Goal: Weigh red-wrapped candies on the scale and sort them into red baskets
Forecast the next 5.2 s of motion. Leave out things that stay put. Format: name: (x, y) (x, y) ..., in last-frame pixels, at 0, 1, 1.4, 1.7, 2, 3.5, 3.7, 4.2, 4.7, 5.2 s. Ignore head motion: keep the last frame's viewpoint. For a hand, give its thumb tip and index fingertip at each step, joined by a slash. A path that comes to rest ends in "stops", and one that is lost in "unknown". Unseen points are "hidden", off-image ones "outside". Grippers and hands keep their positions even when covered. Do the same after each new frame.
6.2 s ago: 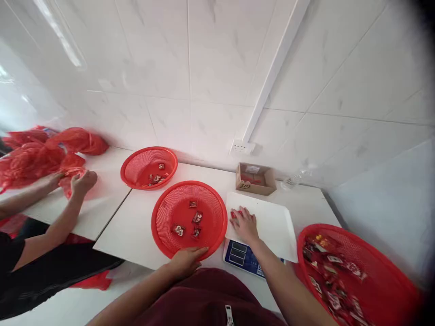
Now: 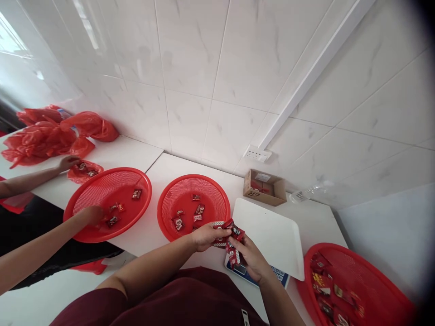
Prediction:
handful of red-wrapped candies: (228, 237) (205, 236) (206, 236) (206, 237) (211, 241) (215, 244) (214, 243) (206, 247) (226, 267) (249, 275)
narrow dark red candy: hidden (256, 238) (251, 231) (251, 231) (251, 231) (251, 231) (251, 228) (256, 226) stops
square red and white candy: hidden (270, 236) (271, 234) (273, 234) (273, 241) (270, 227) stops
left hand: (232, 230)/(233, 229) (208, 224)/(209, 228) (210, 226)/(210, 229) (209, 226)/(211, 230) (214, 229)/(216, 233) (218, 233)/(221, 237) (217, 232)/(219, 236) (210, 236)/(214, 240) (231, 260)/(232, 265) (265, 278)/(259, 276)
right hand: (229, 235)/(226, 228) (269, 233)/(272, 234) (273, 231)/(276, 231) (275, 232)/(278, 232) (273, 237)/(277, 238) (260, 242)/(257, 231) (255, 240)/(251, 229) (242, 257)/(239, 248) (231, 284)/(231, 259) (260, 285)/(254, 267)

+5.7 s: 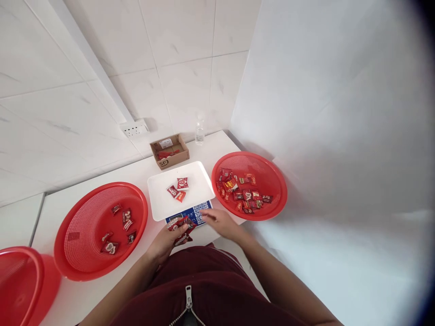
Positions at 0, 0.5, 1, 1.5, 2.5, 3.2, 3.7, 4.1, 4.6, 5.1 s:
handful of red-wrapped candies: (181, 230) (181, 233) (178, 238) (180, 238) (175, 244) (181, 243) (192, 231) (192, 229) (186, 228) (173, 231)
flat bright red packet: hidden hidden hidden (221, 188) (219, 183) (190, 192) stops
dark red candy packet: hidden hidden hidden hidden hidden hidden hidden hidden (208, 225) (204, 207)
left hand: (189, 225)/(189, 222) (184, 224)/(185, 225) (182, 227)/(183, 227) (183, 226)/(184, 227) (178, 232)/(180, 233) (183, 232)/(185, 233) (188, 222)/(193, 220) (188, 220)/(194, 219) (180, 218)/(189, 217) (168, 221)/(176, 220)
right hand: (204, 216)/(199, 212) (241, 197)/(239, 192) (233, 192)/(229, 185) (220, 191)/(217, 183) (218, 180)/(219, 177) (196, 230)/(191, 222) (207, 240)/(195, 227) (205, 232)/(203, 231) (202, 228)/(203, 232) (203, 204)/(206, 215)

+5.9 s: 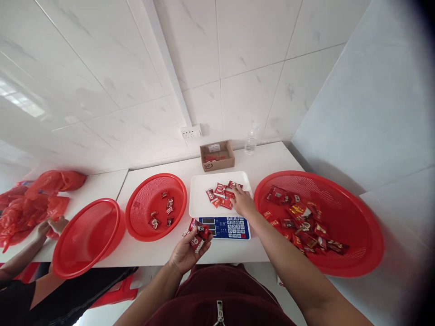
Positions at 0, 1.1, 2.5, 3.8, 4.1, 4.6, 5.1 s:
handful of red-wrapped candies: (198, 237) (219, 246) (222, 244) (233, 249) (236, 254) (234, 261) (217, 265)
red candy with white lettering: hidden hidden hidden (224, 243) (224, 246) (220, 250) (210, 249)
left hand: (197, 227)/(204, 228) (223, 247)/(221, 240) (226, 239)/(220, 235) (224, 231)/(220, 227) (220, 232)/(219, 248) (216, 234)/(211, 253) (206, 239)/(207, 245)
right hand: (232, 198)/(231, 188) (226, 240)/(219, 236) (230, 244)/(228, 243) (227, 241)/(228, 248) (228, 244)/(230, 251) (223, 248)/(226, 257) (208, 251)/(215, 261)

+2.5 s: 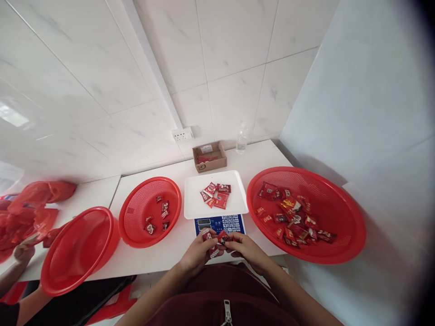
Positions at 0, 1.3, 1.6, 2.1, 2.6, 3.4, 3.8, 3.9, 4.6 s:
handful of red-wrapped candies: (217, 244) (228, 248) (231, 253) (229, 259) (214, 265) (217, 284) (208, 283) (199, 278) (171, 268)
red candy with white lettering: hidden (219, 243) (220, 246) (216, 249) (206, 250) (203, 206) stops
left hand: (220, 238)/(214, 234) (218, 230)/(214, 227) (215, 231)/(215, 248) (211, 234)/(207, 253) (201, 240)/(202, 246) (199, 209)/(203, 199) (194, 226)/(199, 216) (189, 253)/(196, 241) (166, 267)/(178, 261)
right hand: (224, 243)/(223, 242) (221, 240)/(223, 247) (223, 243)/(225, 250) (218, 247)/(222, 256) (204, 252)/(211, 261) (210, 267)/(216, 277) (201, 266)/(206, 273) (194, 261)/(198, 261) (168, 256)/(173, 252)

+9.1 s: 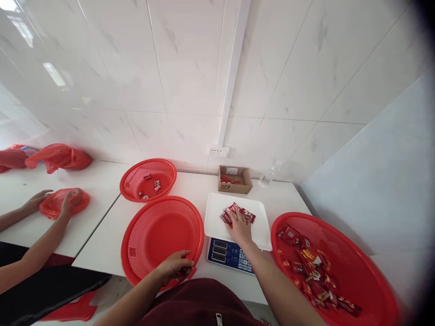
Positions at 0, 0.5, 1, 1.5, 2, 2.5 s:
flat bright red packet: (242, 221) (241, 219) (241, 229) (152, 234) stops
right hand: (228, 223)/(229, 212) (239, 217)/(235, 214) (242, 226)/(236, 221) (215, 216)/(221, 203) (230, 216)/(231, 207) (235, 218)/(237, 219)

